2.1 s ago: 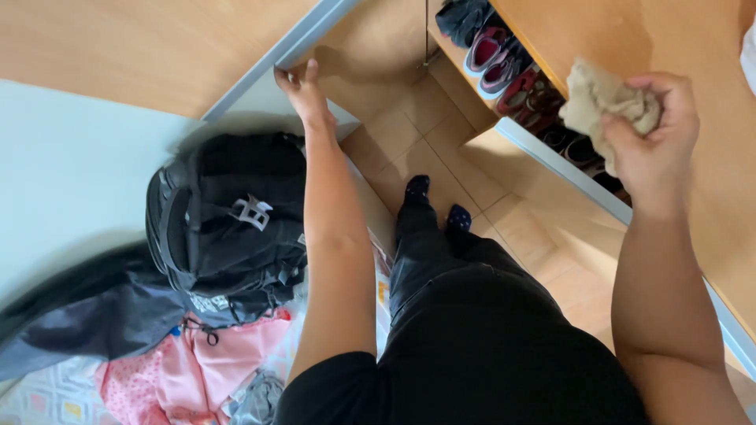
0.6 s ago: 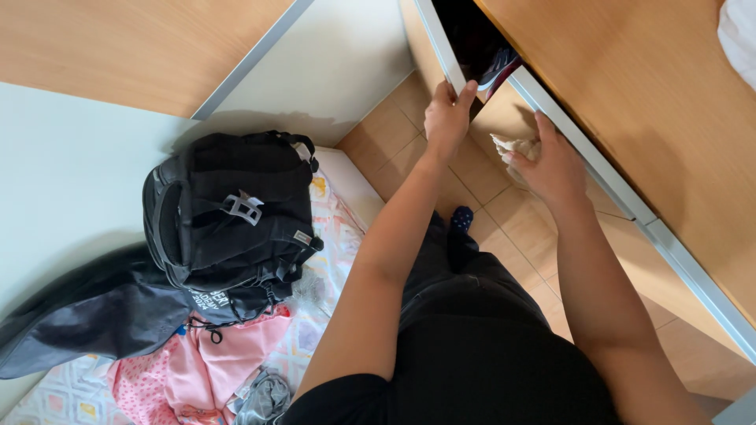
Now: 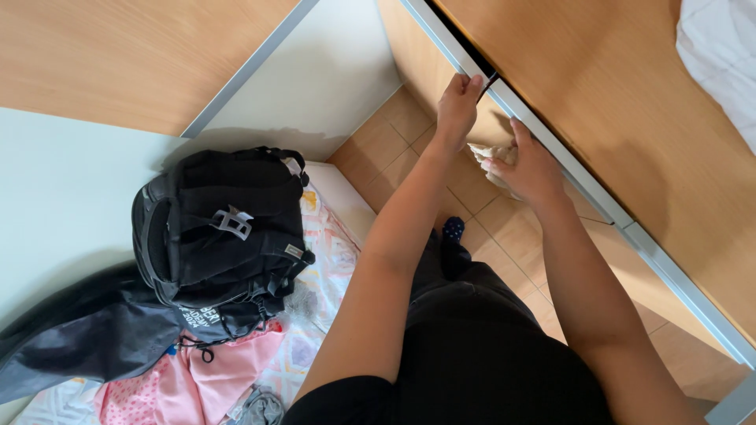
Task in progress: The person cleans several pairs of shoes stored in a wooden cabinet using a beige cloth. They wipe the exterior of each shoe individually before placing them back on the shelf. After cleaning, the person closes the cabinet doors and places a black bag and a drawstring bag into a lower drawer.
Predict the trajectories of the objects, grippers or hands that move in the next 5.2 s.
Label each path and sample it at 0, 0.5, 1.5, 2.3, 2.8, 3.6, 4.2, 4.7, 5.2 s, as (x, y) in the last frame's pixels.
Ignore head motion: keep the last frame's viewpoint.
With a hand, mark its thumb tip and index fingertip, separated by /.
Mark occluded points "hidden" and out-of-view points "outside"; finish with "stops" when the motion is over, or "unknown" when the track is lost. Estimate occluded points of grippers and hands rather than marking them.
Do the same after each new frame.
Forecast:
beige cloth: (493, 161) (503, 141) (448, 94) stops
black backpack: (222, 227) (222, 227) (297, 360) (329, 391) (438, 392) (715, 405) outside outside outside
wooden cabinet door with silver edge: (431, 59) (415, 60) (404, 109) stops
wooden cabinet door with silver edge: (561, 175) (514, 221) stops
wooden cabinet door with silver edge: (673, 295) (673, 295) (673, 295) (673, 295) (673, 295) (673, 295) (650, 350) (660, 396) outside
left hand: (477, 76)/(477, 89) (459, 78)/(467, 80) (303, 375)/(262, 400) (354, 384)/(321, 381) (456, 367)/(441, 326) (668, 291)/(667, 277) (622, 313)/(665, 324) (602, 390)/(638, 401) outside
right hand: (485, 165)/(516, 119) (489, 143)/(503, 118) (383, 314)/(366, 295) (388, 355)/(383, 323) (470, 368)/(512, 335) (568, 372)/(594, 392) outside (531, 419)/outside (503, 393)/(504, 399)

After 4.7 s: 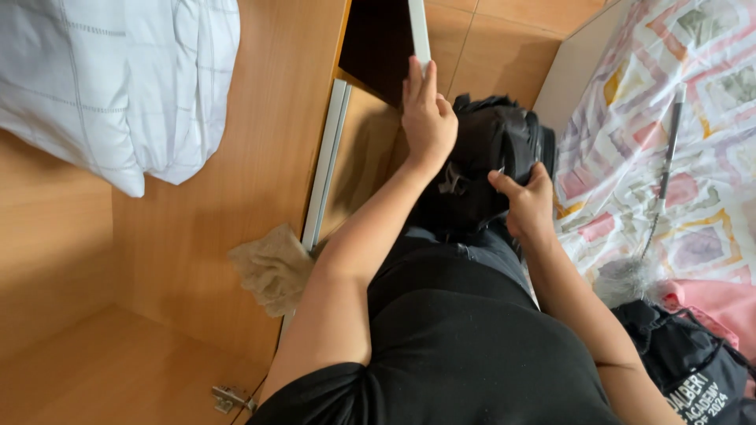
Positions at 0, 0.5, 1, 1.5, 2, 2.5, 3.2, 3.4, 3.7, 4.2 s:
black backpack: (487, 159) (485, 157) (469, 150) (420, 135) (389, 91) (411, 98) (275, 177) stops
wooden cabinet door with silver edge: (416, 35) (483, 29) (481, 47) stops
left hand: (438, 97)/(431, 62) (550, 64)/(559, 15) (459, 120)/(459, 100) (404, 189)/(398, 176) (389, 169)/(379, 151) (399, 171)/(390, 153) (520, 169)/(524, 154) (525, 183)/(530, 170) (477, 166)/(477, 156) (398, 132)/(388, 128)
right hand: (493, 176)/(510, 166) (483, 193)/(494, 182) (458, 173)/(468, 159) (407, 146)/(415, 128) (359, 86)/(357, 74) (380, 106)/(382, 95) (515, 181)/(518, 163) (523, 195)/(530, 177) (484, 184)/(492, 158) (438, 159)/(432, 132)

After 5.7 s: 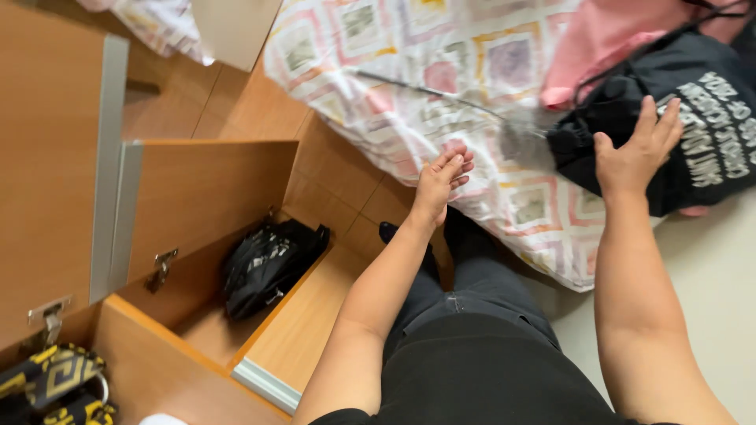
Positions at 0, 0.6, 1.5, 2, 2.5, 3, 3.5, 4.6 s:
black drawstring bag with white lettering: (661, 128) (701, 106) outside outside outside outside outside outside
left hand: (458, 158)/(466, 150) (516, 174)/(522, 167) (315, 337)/(306, 329) (176, 407)/(166, 403) outside outside (100, 397)/(54, 385) outside
right hand: (591, 143)/(633, 107) (728, 143)/(731, 124) (377, 365)/(367, 314) (247, 414)/(202, 360) outside (145, 381)/(132, 367) (156, 351)/(148, 335) outside/(53, 424)

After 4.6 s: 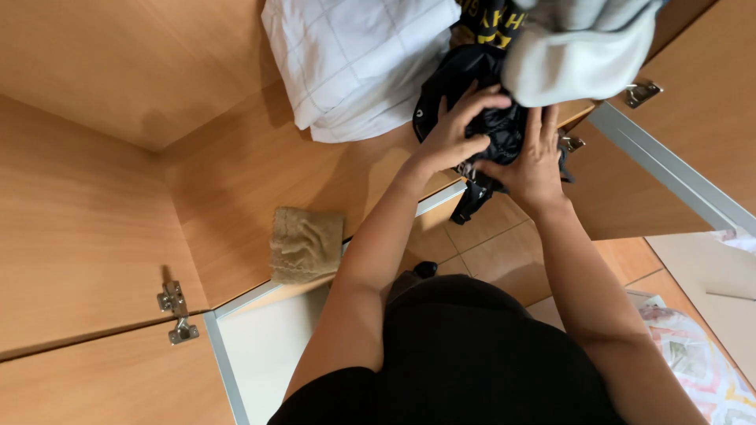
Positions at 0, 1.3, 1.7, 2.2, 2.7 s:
black drawstring bag with white lettering: (472, 106) (394, 114) (311, 134) (336, 114) (413, 74)
folded white checked blanket: (354, 61) (259, 140) (208, 160) (196, 156) (173, 171)
left hand: (486, 129)/(490, 88) (219, 187)/(230, 176) (156, 207)/(174, 200) (136, 211)/(153, 215) (320, 198)/(281, 182)
right hand: (480, 168)/(535, 91) (404, 125)/(411, 102) (317, 160)/(324, 133) (355, 110)/(357, 90) (445, 49)/(453, 35)

